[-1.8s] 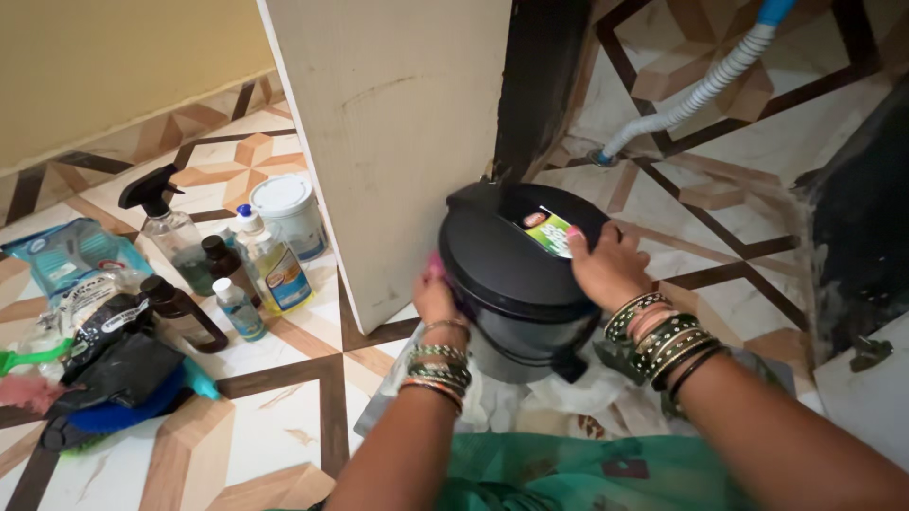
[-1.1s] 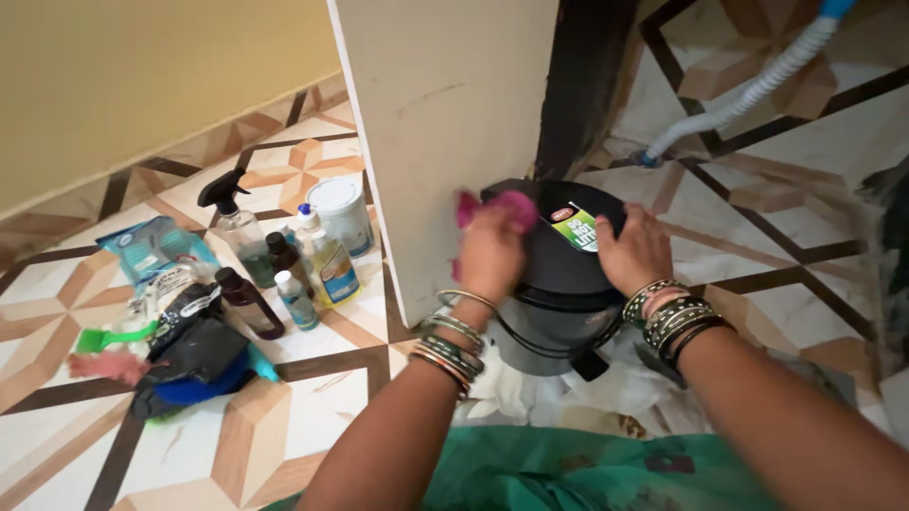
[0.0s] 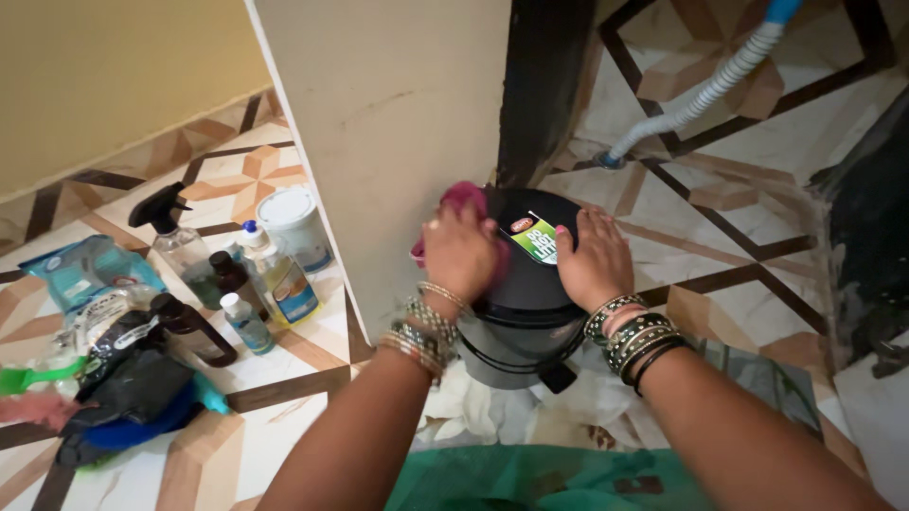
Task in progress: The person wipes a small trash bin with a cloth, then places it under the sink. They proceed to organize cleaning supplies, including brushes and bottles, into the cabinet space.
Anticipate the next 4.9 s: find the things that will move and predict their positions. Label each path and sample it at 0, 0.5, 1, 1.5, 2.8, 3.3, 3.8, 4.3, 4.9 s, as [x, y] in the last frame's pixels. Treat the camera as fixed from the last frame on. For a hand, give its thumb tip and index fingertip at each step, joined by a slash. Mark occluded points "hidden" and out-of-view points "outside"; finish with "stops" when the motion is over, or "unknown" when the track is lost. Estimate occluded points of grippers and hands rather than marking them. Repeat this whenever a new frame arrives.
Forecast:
magenta cloth: [463, 227] [455, 215] [468, 221] [481, 227] [461, 229] [462, 234] [561, 244] [560, 218] [537, 212]
left hand: [490, 223]/[473, 211] [474, 208]/[465, 200] [479, 203]/[474, 186] [493, 219]/[491, 200] [463, 212]/[459, 193] [464, 213]/[464, 192] [515, 199]/[505, 180] [508, 214]/[502, 195] [510, 216]/[504, 197]
right hand: [563, 229]/[586, 209] [565, 228]/[589, 207] [567, 229]/[590, 209] [565, 227]/[587, 208] [565, 227]/[588, 208] [563, 230]/[585, 212] [543, 258]/[574, 216] [564, 202]/[566, 191] [531, 193]/[527, 180]

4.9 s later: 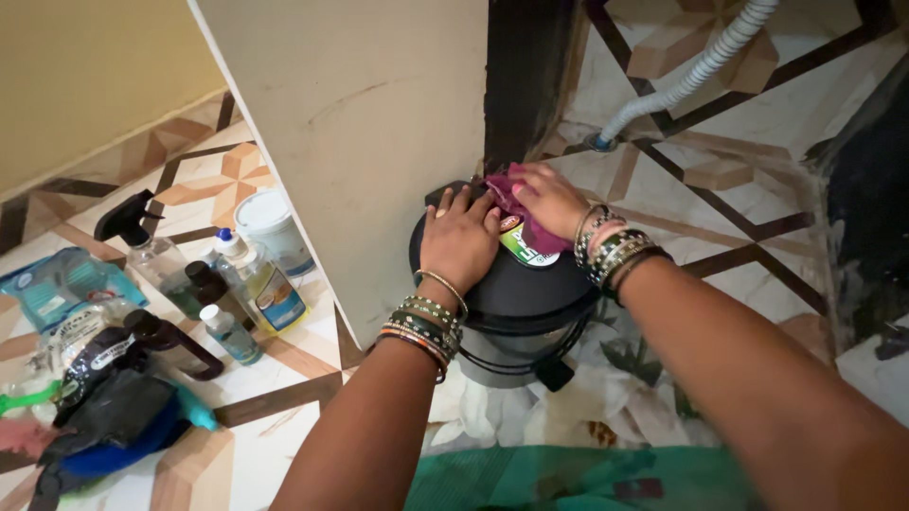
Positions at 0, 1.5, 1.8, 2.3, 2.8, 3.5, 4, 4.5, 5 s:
magenta cloth: [523, 207] [453, 275] [507, 303] [465, 278] [466, 274] [522, 273] [492, 245] [443, 275] [447, 267]
left hand: [494, 214]/[487, 194] [450, 240]/[447, 206] [519, 283]/[511, 237] [505, 269]/[497, 228] [464, 240]/[455, 200] [548, 268]/[559, 243] [515, 213]/[507, 197] [429, 223]/[427, 200] [448, 220]/[455, 193]
right hand: [516, 188]/[511, 175] [549, 232]/[550, 210] [554, 233]/[553, 211] [558, 234]/[554, 213] [556, 236]/[555, 213] [570, 241]/[564, 212] stops

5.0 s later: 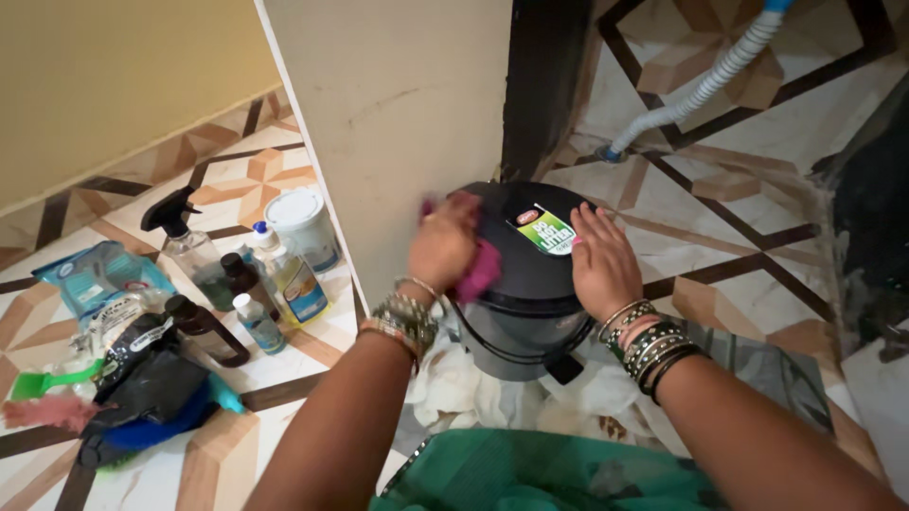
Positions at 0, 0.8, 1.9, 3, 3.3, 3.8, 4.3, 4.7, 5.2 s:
grey pedal bin with black lid: [525, 280] [528, 281] [529, 281] [574, 273] [598, 262] [591, 262] [578, 265] [582, 283] [606, 282]
magenta cloth: [470, 261] [495, 250] [478, 254] [538, 274] [562, 278] [576, 248] [510, 279] [501, 326] [541, 222]
left hand: [472, 217]/[479, 192] [488, 228]/[476, 196] [474, 221]/[474, 202] [518, 225]/[513, 202] [563, 246]/[564, 218] [599, 238]/[593, 204] [562, 198]/[558, 178] [489, 277]/[484, 263] [532, 176]/[529, 159]
right hand: [581, 240]/[577, 213] [582, 243]/[578, 214] [580, 246]/[580, 217] [635, 231]/[653, 204] [615, 223]/[639, 175] [616, 197]/[626, 171] [584, 193]/[589, 166] [606, 258]/[604, 199] [644, 220]/[670, 180]

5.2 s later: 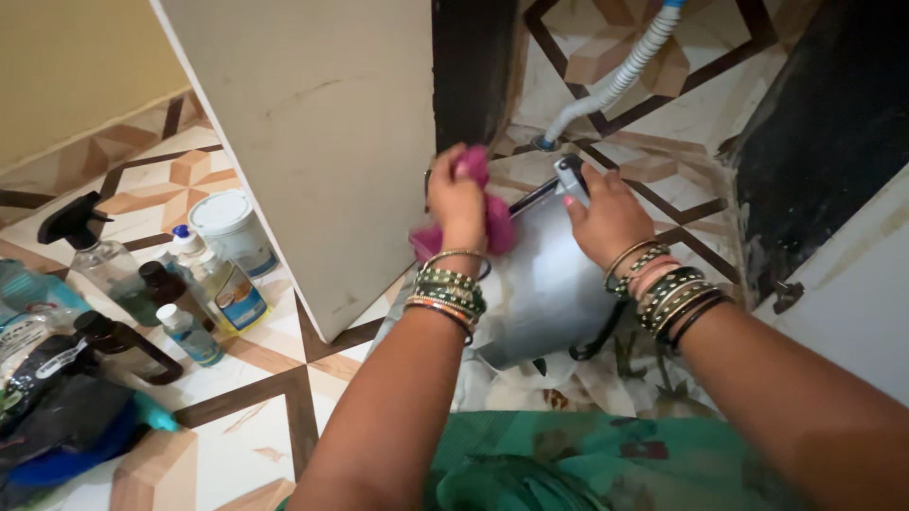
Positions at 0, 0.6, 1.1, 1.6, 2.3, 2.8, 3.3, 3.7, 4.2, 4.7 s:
grey pedal bin with black lid: [540, 267] [531, 265] [514, 255] [525, 263] [530, 265] [517, 264] [497, 270] [460, 284] [452, 284] [461, 285]
magenta cloth: [476, 213] [448, 277] [437, 187] [437, 279] [455, 284] [427, 312] [407, 142] [406, 258] [412, 249] [403, 232]
left hand: [463, 168]/[460, 151] [432, 256]/[416, 247] [425, 163]/[410, 145] [434, 261]/[430, 242] [454, 246]/[457, 233] [424, 295]/[417, 264] [366, 98]/[375, 70] [451, 241]/[447, 212] [478, 247]/[479, 225] [457, 208]/[462, 199]
right hand: [570, 206]/[590, 167] [537, 209]/[545, 167] [522, 234]/[539, 178] [542, 205]/[549, 183] [529, 217]/[545, 168] [505, 222]/[526, 171] [481, 224]/[489, 202] [513, 228]/[521, 202] stops

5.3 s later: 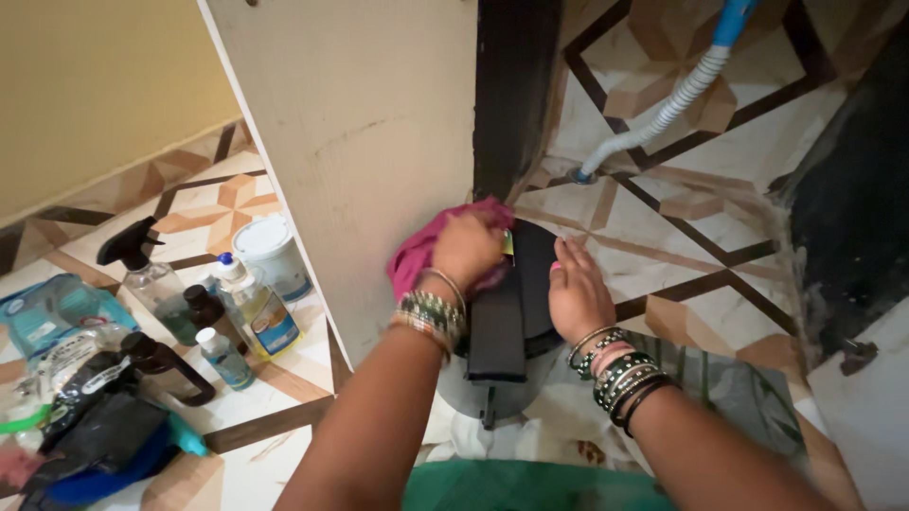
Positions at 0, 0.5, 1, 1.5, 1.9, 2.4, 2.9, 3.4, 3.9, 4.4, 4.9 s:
magenta cloth: [443, 250] [448, 255] [460, 280] [484, 212] [503, 267] [493, 233] [464, 266] [532, 250] [455, 236] [409, 302] [387, 342]
left hand: [501, 239]/[503, 225] [496, 235]/[501, 215] [520, 295]/[532, 265] [495, 150]/[497, 142] [526, 249]/[516, 231] [496, 220]/[497, 197] [460, 251]/[474, 231] [529, 296]/[550, 275] [444, 225]/[451, 209] [389, 301]/[375, 293] [414, 287]/[403, 301]
right hand: [560, 266]/[563, 240] [557, 265]/[562, 240] [557, 268]/[560, 240] [553, 264]/[559, 239] [554, 266]/[559, 241] [552, 264]/[558, 239] [553, 264]/[558, 238] [550, 265]/[550, 239] [555, 265]/[559, 240] [538, 266]/[557, 250] [541, 278]/[584, 283]

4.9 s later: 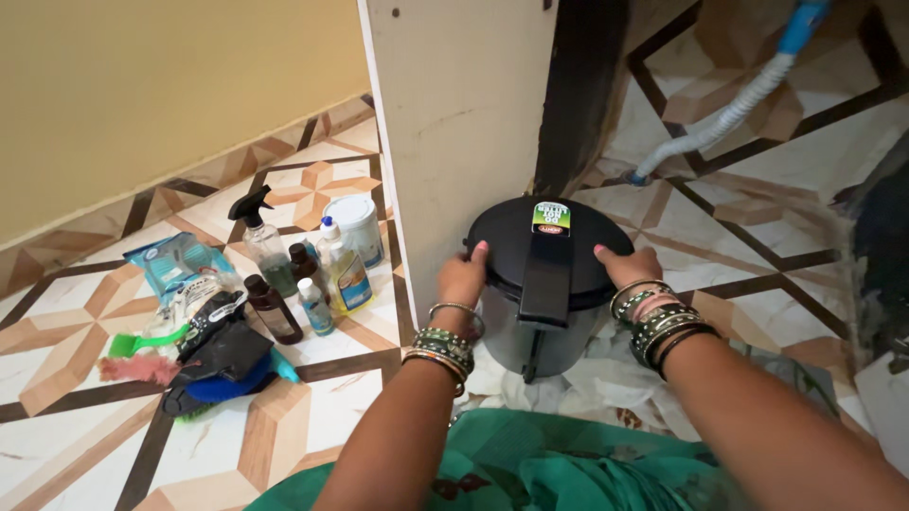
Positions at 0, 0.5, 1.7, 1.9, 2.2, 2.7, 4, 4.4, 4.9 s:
grey pedal bin with black lid: [545, 285] [586, 279] [770, 245] [763, 246] [760, 242] [762, 232] [796, 180] [789, 167] [792, 160]
magenta cloth: [445, 307] [423, 340] stops
left hand: [482, 249]/[469, 263] [530, 236]/[516, 243] [708, 190]/[695, 189] [703, 193]/[684, 191] [702, 198]/[690, 198] [693, 186]/[694, 186] [708, 218]/[691, 206] [709, 233]/[691, 225] [708, 213]/[694, 201]
right hand: [596, 249]/[635, 259] [659, 241]/[676, 255] [897, 249]/[888, 243] [867, 262]/[858, 262] [853, 265]/[844, 275] [842, 244]/[829, 251] [758, 205]/[792, 162] [776, 193]/[803, 148] [777, 187]/[802, 166]

